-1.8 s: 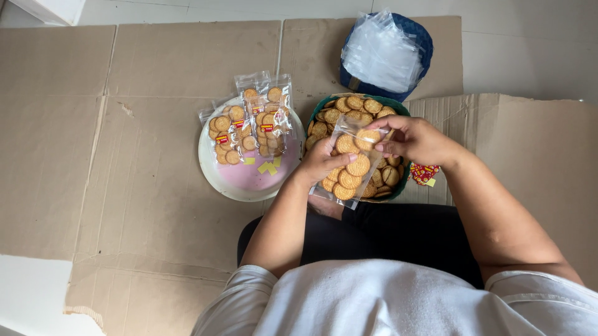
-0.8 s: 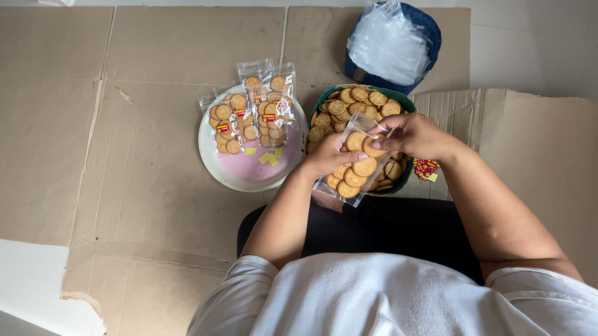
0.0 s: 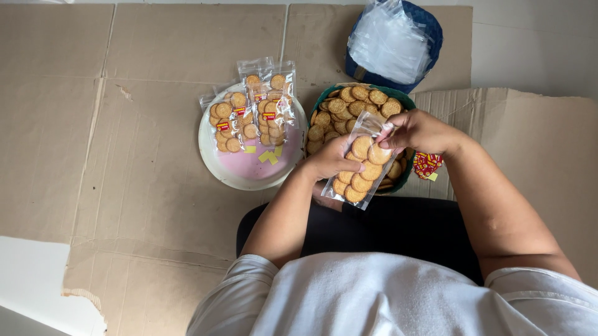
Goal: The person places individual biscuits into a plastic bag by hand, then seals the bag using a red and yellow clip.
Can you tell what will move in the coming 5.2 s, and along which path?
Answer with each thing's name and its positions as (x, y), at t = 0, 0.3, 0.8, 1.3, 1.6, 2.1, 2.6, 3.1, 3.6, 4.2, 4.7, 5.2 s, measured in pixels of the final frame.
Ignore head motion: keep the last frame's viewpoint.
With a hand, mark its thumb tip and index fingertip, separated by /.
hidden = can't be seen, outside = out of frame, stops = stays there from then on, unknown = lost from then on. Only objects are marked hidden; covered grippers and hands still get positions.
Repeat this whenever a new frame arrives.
clear zip bag of biscuits: (361, 161) (367, 155) (368, 153) (367, 162) (365, 160) (371, 152) (363, 155) (360, 160) (361, 140) (360, 141) (361, 144) (369, 150)
left hand: (362, 173)/(371, 139) (359, 179)/(372, 128) (367, 177)/(371, 141) (370, 175)/(375, 151) (372, 166)/(375, 145) (371, 170)/(371, 140) (367, 165)/(368, 146) (364, 160)/(367, 147) (363, 135)/(363, 119) (364, 137)/(361, 123) (365, 135)/(364, 123) (371, 145)/(368, 130)
right hand: (384, 149)/(382, 141) (389, 140)/(388, 133) (391, 139)/(389, 130) (392, 152)/(388, 139) (387, 147)/(379, 139) (381, 131)/(378, 125) (379, 140)/(374, 130) (376, 148)/(368, 140) (370, 124)/(362, 113) (370, 121)/(362, 114) (373, 122)/(373, 114) (365, 121)/(372, 116)

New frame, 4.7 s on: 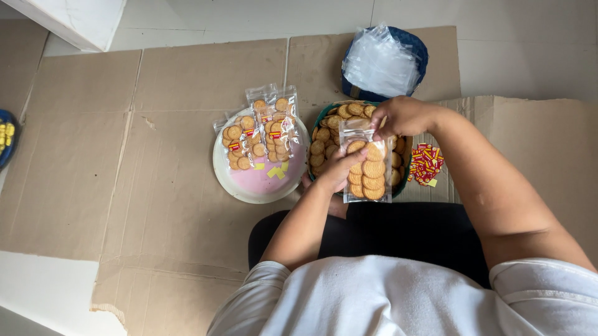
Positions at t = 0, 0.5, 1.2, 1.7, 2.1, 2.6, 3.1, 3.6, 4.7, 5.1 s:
clear zip bag of biscuits: (365, 162) (373, 168) (368, 174) (367, 170) (365, 167) (365, 170) (364, 170) (359, 169) stops
left hand: (369, 154)/(367, 143) (375, 163)/(372, 149) (360, 145)/(361, 144) (363, 146)/(362, 144) (351, 141)/(355, 141) (364, 145)/(363, 142) (357, 144)/(356, 141) (357, 142)/(355, 140) stops
right hand: (376, 141)/(375, 133) (367, 141)/(374, 136) (361, 143)/(367, 143) (361, 140)/(369, 143) (371, 131)/(367, 140) (363, 141)/(367, 142) (367, 138)/(375, 144) (395, 124)/(402, 122) (527, 210)/(559, 195) (504, 156)/(547, 120)

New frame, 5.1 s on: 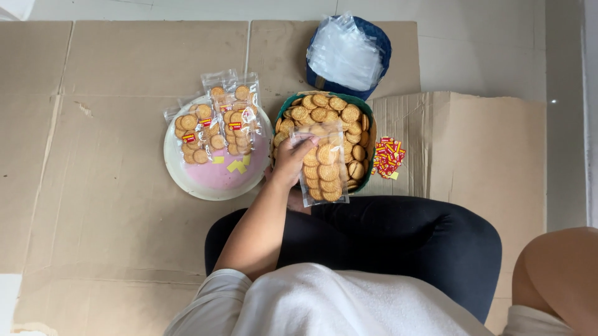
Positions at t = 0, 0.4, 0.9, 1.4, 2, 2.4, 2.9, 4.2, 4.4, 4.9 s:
right hand: (461, 159)/(499, 127) (416, 115)/(449, 81) (319, 143)/(327, 143) (333, 136)/(334, 138) (342, 130)/(345, 136) (326, 139)/(332, 141) (335, 133)/(339, 138) (331, 139)/(334, 142) (340, 135)/(337, 139) (332, 139)/(333, 142)

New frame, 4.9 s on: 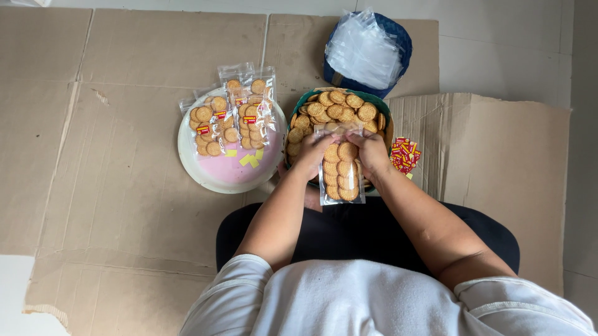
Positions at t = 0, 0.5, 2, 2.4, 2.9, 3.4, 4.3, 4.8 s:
clear zip bag of biscuits: (340, 165) (340, 162) (340, 148) (346, 143) (349, 146) (347, 147) (347, 157) (347, 157)
red and yellow sticker label: hidden hidden hidden hidden hidden (409, 139) (352, 140) (348, 139)
left hand: (336, 135)/(337, 135) (342, 138)/(340, 135) (317, 122)/(322, 122) (323, 123)/(327, 118) (325, 133)/(321, 119) (325, 135)/(313, 115) (344, 148)/(346, 150) (345, 149)/(348, 144)
right hand: (345, 131)/(346, 134) (338, 132)/(344, 132) (418, 100)/(420, 110) (400, 154)/(398, 142) (402, 154)/(406, 146) (411, 140)/(412, 136) (352, 146)/(352, 136) (351, 141)/(350, 136)

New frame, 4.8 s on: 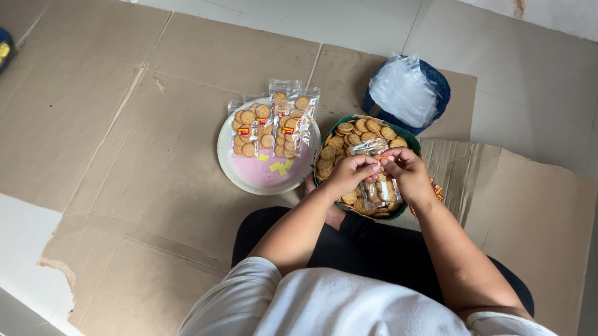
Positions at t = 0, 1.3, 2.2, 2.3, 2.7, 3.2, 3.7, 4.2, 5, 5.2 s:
red and yellow sticker label: (381, 159) (394, 153) (393, 154) (394, 154) (396, 157) (397, 158) (399, 159) stops
right hand: (383, 161)/(383, 156) (389, 154)/(393, 149) (390, 153)/(394, 150) (392, 152)/(396, 149) (390, 154)/(395, 152) stops

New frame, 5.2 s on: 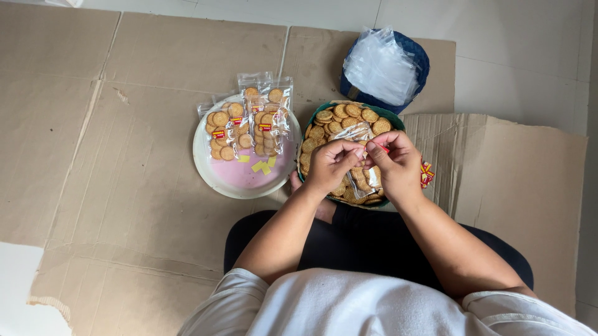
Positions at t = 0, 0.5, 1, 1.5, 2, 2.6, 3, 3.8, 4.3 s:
red and yellow sticker label: (379, 148) (379, 149) (379, 148) (378, 149) (380, 147) (380, 151) (371, 150) (378, 155) (383, 162)
left hand: (359, 155)/(362, 147) (360, 154)/(361, 148) (360, 155)/(362, 149) (360, 157)/(361, 150) (360, 153)/(362, 148) (362, 155)/(363, 150) (361, 158)/(362, 153) (367, 163)/(364, 157) (372, 175)/(370, 168)
right hand: (370, 144)/(373, 142) (369, 144)/(374, 143) (370, 144)/(374, 143) (369, 145)/(373, 143) (370, 143)/(375, 141) (370, 147)/(375, 146) (369, 146)/(373, 142) (378, 159)/(379, 156) (379, 165)/(380, 157)

